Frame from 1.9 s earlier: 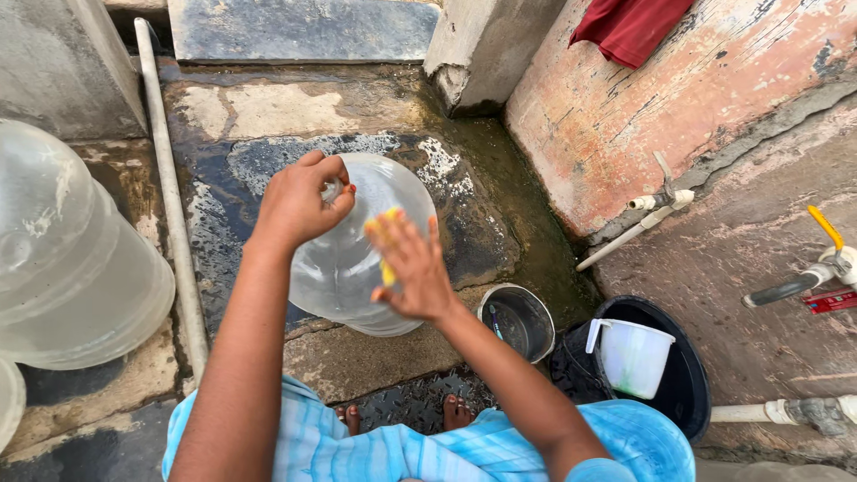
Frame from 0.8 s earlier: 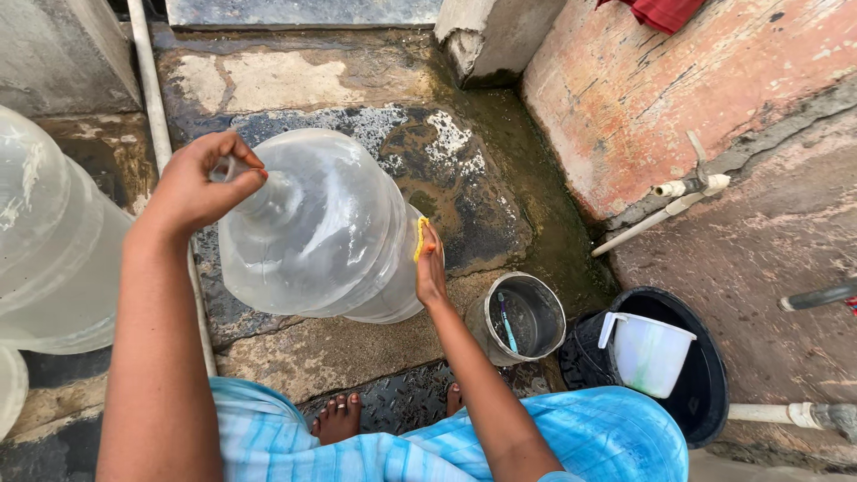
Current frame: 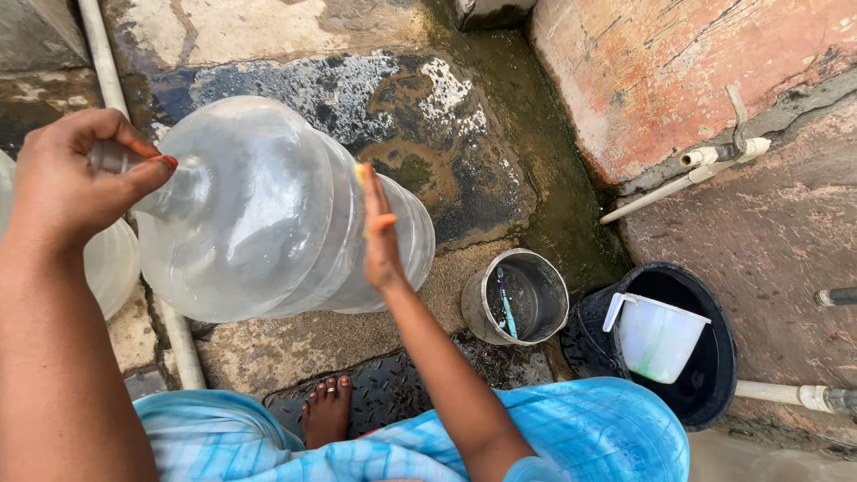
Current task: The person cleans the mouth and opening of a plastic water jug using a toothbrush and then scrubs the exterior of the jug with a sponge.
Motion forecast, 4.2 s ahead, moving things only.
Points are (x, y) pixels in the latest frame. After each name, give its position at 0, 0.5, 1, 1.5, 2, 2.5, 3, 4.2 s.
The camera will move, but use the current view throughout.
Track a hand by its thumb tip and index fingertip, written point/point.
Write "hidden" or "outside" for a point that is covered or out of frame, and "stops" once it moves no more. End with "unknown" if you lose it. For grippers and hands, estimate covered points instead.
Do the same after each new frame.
large clear plastic water jug: (281, 212) (278, 220) (280, 211) (275, 206) (293, 206) (302, 201) (311, 203) (324, 206)
yellow sponge: (362, 178) (425, 215) (436, 232) (428, 226) (414, 217) (396, 206) (382, 201) (381, 200)
left hand: (164, 170)/(140, 168) (158, 170)/(137, 170) (165, 164)/(143, 166) (149, 155)/(125, 158) (158, 151)/(138, 151) (176, 147)/(151, 141) (184, 156)/(163, 151) (214, 147)/(198, 140)
right hand: (393, 225)/(370, 177) (443, 214)/(431, 201) (463, 232)/(438, 227) (419, 239)/(431, 220) (483, 248)/(432, 238) (412, 239)/(411, 194) (399, 255)/(377, 194) (367, 266)/(383, 194)

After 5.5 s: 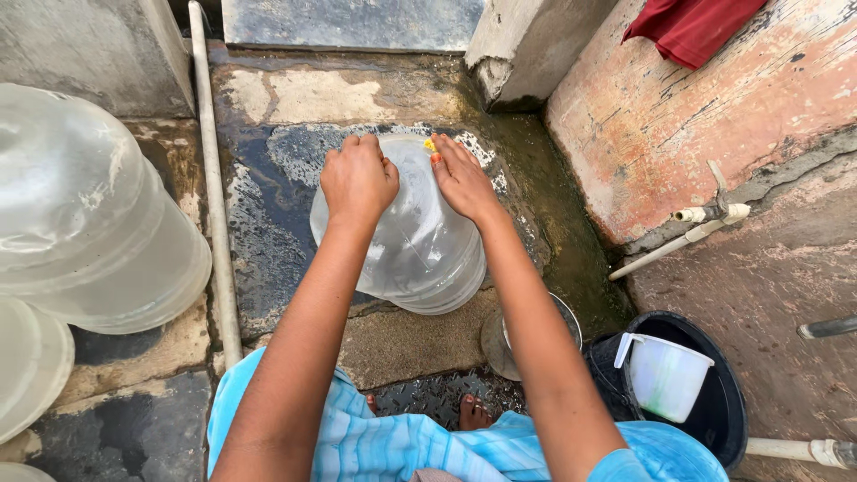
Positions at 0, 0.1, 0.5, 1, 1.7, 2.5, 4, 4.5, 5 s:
large clear plastic water jug: (404, 228) (407, 229) (413, 236) (417, 221) (396, 216) (371, 214) (375, 219) (347, 234) (366, 239)
yellow sponge: (431, 146) (427, 149) (450, 156) (409, 254) (447, 219) (459, 220) (491, 245) (463, 278) (501, 268)
left hand: (382, 162)/(372, 155) (383, 161)/(371, 153) (385, 169)/(376, 165) (370, 160)/(362, 160) (323, 167)/(315, 164) (272, 170)/(262, 162) (276, 171)/(262, 173) (231, 182)/(223, 189) (266, 185)/(250, 183)
right hand: (429, 159)/(433, 132) (419, 178)/(427, 145) (446, 179)/(454, 150) (374, 314)/(396, 255) (449, 262)/(446, 223) (449, 243)/(460, 215) (491, 259)/(494, 245) (510, 288)/(464, 278) (504, 271)/(502, 268)

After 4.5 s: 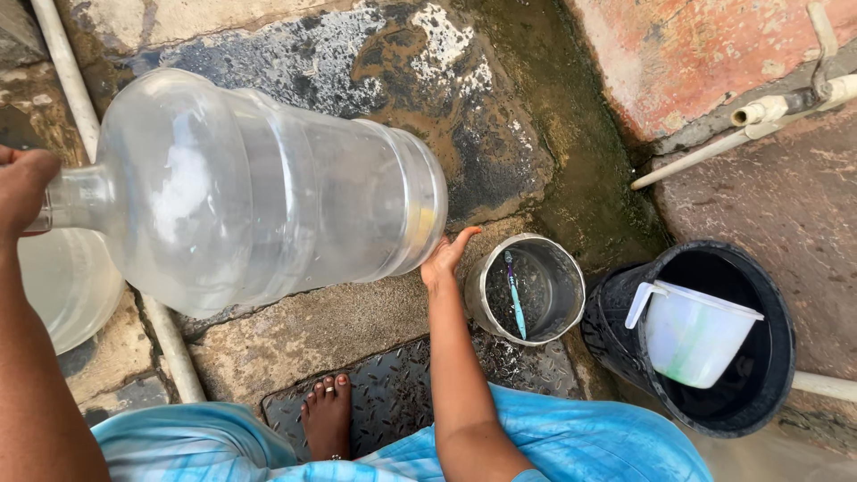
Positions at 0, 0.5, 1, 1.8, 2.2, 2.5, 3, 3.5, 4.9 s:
large clear plastic water jug: (261, 194) (271, 207) (282, 203) (284, 215) (292, 203) (289, 214) (295, 231) (324, 216) (296, 201)
yellow sponge: (423, 222) (458, 217) (337, 187) (405, 178) (279, 262) (330, 134) (293, 178) (252, 234) (299, 282)
left hand: (54, 167)/(47, 177) (78, 172)/(55, 173) (95, 159)/(48, 160) (161, 147)/(113, 128) (174, 122)/(121, 107) (190, 130)/(136, 110) (225, 131)/(174, 117) (218, 125)/(174, 114) (194, 112)/(145, 100)
right hand: (482, 229)/(428, 218) (458, 226)/(463, 211) (347, 250)/(344, 183) (424, 206)/(409, 162) (243, 364)/(279, 257) (361, 177)/(336, 109) (239, 242)/(267, 156) (196, 321)/(200, 238) (285, 345)/(276, 296)

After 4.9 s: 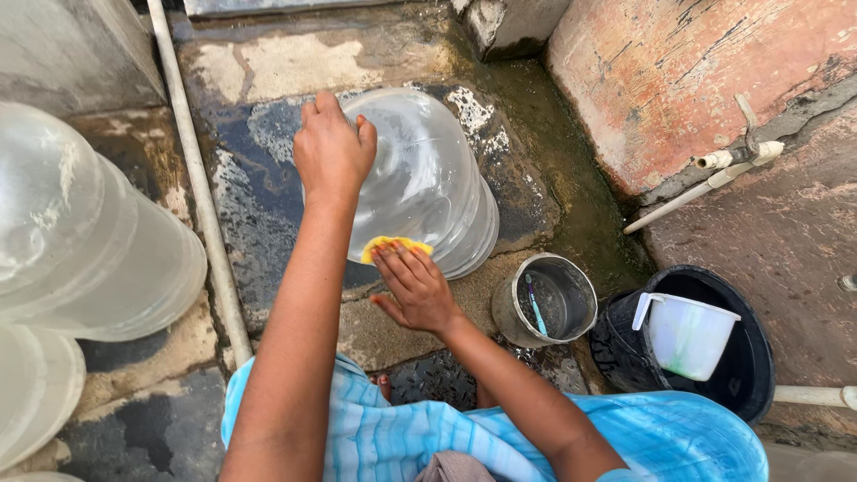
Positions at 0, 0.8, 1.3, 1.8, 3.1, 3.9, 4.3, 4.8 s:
large clear plastic water jug: (408, 183) (410, 182) (407, 175) (389, 176) (358, 186) (349, 197) (360, 187) (380, 179)
yellow sponge: (395, 249) (426, 233) (451, 193) (478, 206) (464, 238) (461, 193) (434, 178) (442, 147)
left hand: (359, 121)/(331, 113) (355, 127)/(329, 118) (337, 121)/(314, 116) (312, 127)/(288, 121) (246, 142)/(236, 140) (232, 144)/(213, 149) (248, 138)/(228, 131) (276, 136)/(258, 130)
right hand: (379, 299)/(379, 257) (431, 260)/(429, 236) (417, 249)/(453, 199) (461, 222)/(479, 200) (508, 233)/(467, 240) (445, 220)/(454, 191) (423, 239)/(426, 184) (446, 188)/(429, 149)

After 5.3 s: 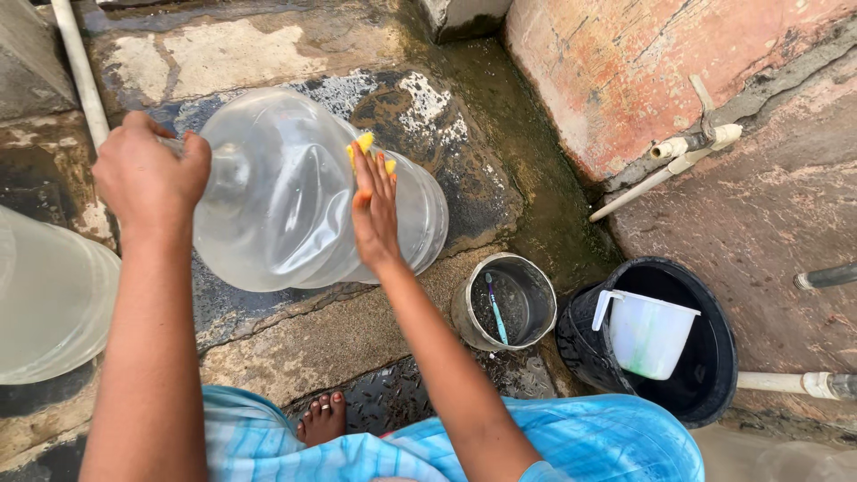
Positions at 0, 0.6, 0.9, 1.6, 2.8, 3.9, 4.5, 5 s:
large clear plastic water jug: (313, 193) (315, 192) (320, 197) (313, 210) (317, 190) (304, 186) (288, 190) (282, 200)
yellow sponge: (368, 151) (349, 168) (296, 265) (259, 229) (334, 276) (416, 202) (381, 180) (398, 262)
left hand: (185, 140)/(158, 141) (209, 134)/(175, 133) (210, 132)/(175, 134) (240, 144)/(200, 139) (207, 134)/(174, 134) (175, 151)/(148, 148) (134, 159)/(121, 151) (127, 171)/(120, 167)
right hand: (361, 202)/(361, 148) (306, 222)/(334, 156) (215, 365)/(270, 261) (197, 304)/(193, 239) (285, 340)/(336, 272) (400, 233)/(410, 194) (373, 230)/(370, 181) (454, 260)/(422, 256)

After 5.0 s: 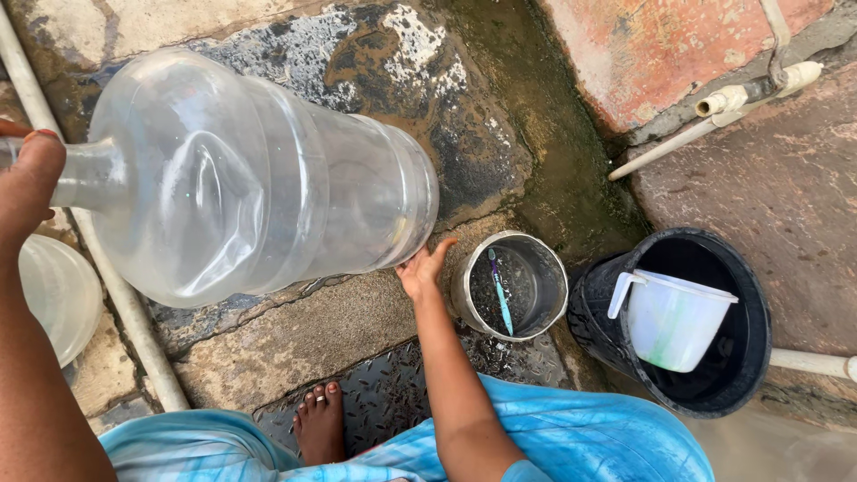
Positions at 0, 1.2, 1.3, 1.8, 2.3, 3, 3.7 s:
large clear plastic water jug: (257, 181) (260, 189) (256, 184) (271, 209) (275, 197) (271, 193) (290, 184)
yellow sponge: (399, 242) (444, 190) (448, 198) (439, 218) (367, 185) (415, 247) (389, 197)
left hand: (56, 159)/(49, 153) (71, 113)/(61, 126) (68, 129)/(57, 142) (77, 158)/(62, 188) (95, 161)/(22, 161) (78, 147)/(60, 147) (107, 143)/(62, 139)
right hand: (461, 242)/(427, 233) (437, 208)/(449, 187) (467, 200)/(446, 193) (478, 210)/(462, 214) (346, 229)/(363, 175) (472, 242)/(430, 247) (373, 249)/(388, 190)

